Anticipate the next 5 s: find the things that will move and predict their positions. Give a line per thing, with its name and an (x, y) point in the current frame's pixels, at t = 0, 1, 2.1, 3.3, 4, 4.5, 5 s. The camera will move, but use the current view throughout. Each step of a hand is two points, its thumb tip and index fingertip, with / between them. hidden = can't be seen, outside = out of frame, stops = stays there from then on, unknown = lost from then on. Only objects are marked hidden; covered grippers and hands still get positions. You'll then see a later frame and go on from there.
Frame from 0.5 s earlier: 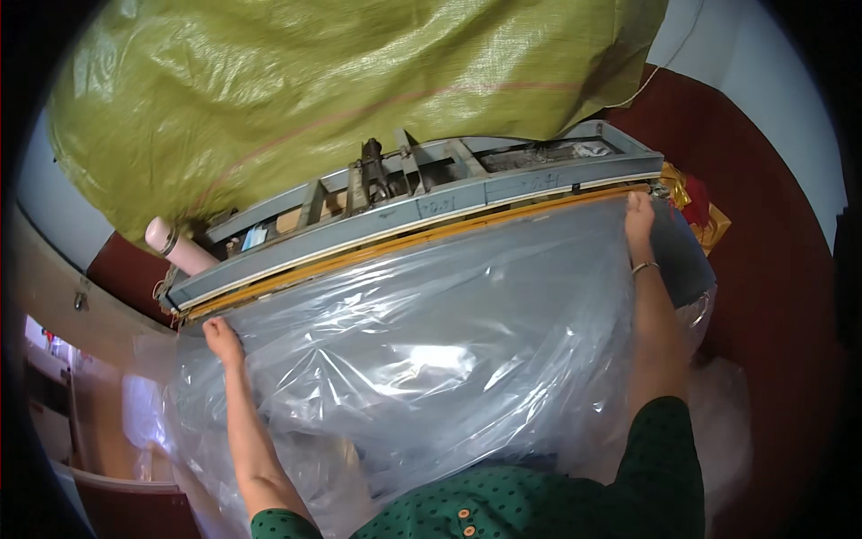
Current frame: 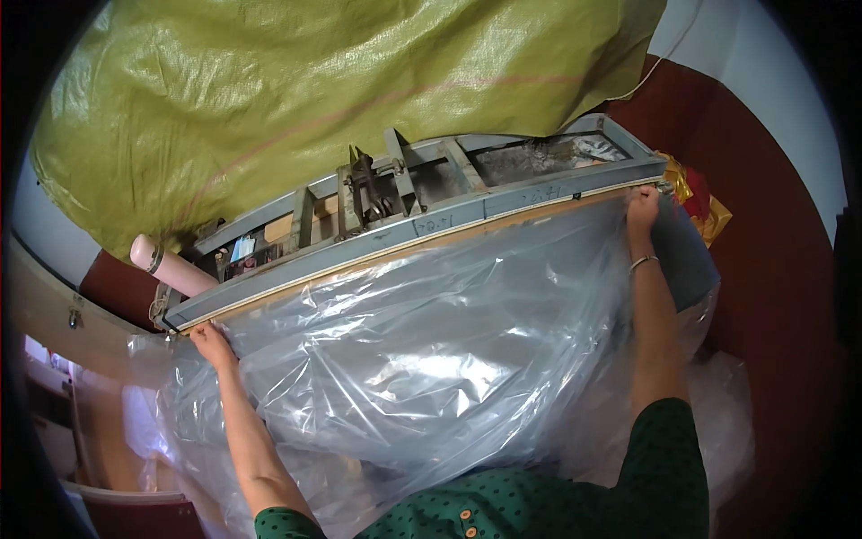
large clear plastic bag: (431, 353) (352, 423) (441, 409) (437, 373) (474, 422) (480, 408) (404, 466)
left hand: (207, 318)/(207, 323) (212, 402)/(198, 395) (269, 344)/(262, 348) (208, 321)/(210, 324) (231, 470)/(228, 469) (373, 485)/(376, 483) (227, 445)/(199, 385)
right hand: (633, 185)/(638, 188) (477, 288)/(486, 284) (662, 257)/(670, 263) (603, 192)/(606, 195) (725, 296)/(724, 293) (652, 211)/(640, 197) (370, 311)/(409, 327)

